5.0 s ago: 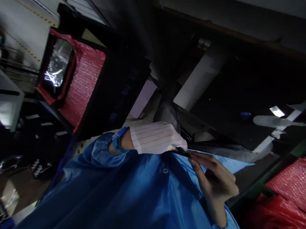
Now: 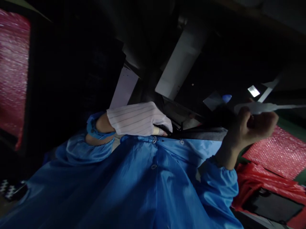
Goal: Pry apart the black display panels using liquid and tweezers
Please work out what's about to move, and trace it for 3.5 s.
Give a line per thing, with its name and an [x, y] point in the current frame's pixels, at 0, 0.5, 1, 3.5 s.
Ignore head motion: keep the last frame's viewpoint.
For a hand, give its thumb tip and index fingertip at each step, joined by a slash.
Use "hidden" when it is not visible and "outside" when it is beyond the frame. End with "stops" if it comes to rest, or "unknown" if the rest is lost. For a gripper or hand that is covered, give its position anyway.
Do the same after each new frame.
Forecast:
translucent squeeze bottle with nozzle: [255, 108] [252, 91] stops
right hand: [247, 108]/[255, 111] [214, 103]/[233, 101] [204, 105]/[215, 106] [174, 139]/[173, 144]

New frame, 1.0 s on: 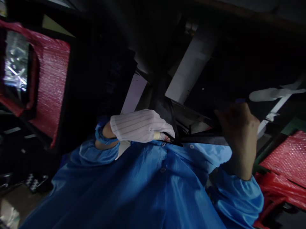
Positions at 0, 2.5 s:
right hand: [214, 109]/[226, 109] [185, 144]/[184, 148]

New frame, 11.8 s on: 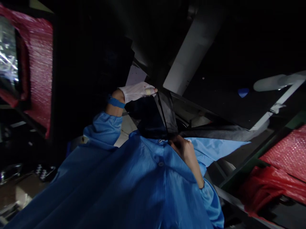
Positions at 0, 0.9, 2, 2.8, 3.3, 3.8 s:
black display panel: [149, 118] [146, 118] [150, 121] [148, 167] [138, 190] [135, 190]
thin black display frame: [160, 114] [157, 112] hidden [162, 134] [167, 138] [173, 146]
left hand: [161, 92]/[151, 98] [152, 91]/[148, 98] unknown
right hand: [169, 141]/[169, 144] [184, 130]/[187, 136] [163, 124]/[165, 127] [171, 165]/[166, 163] [169, 194]/[159, 188] [165, 192]/[157, 188]

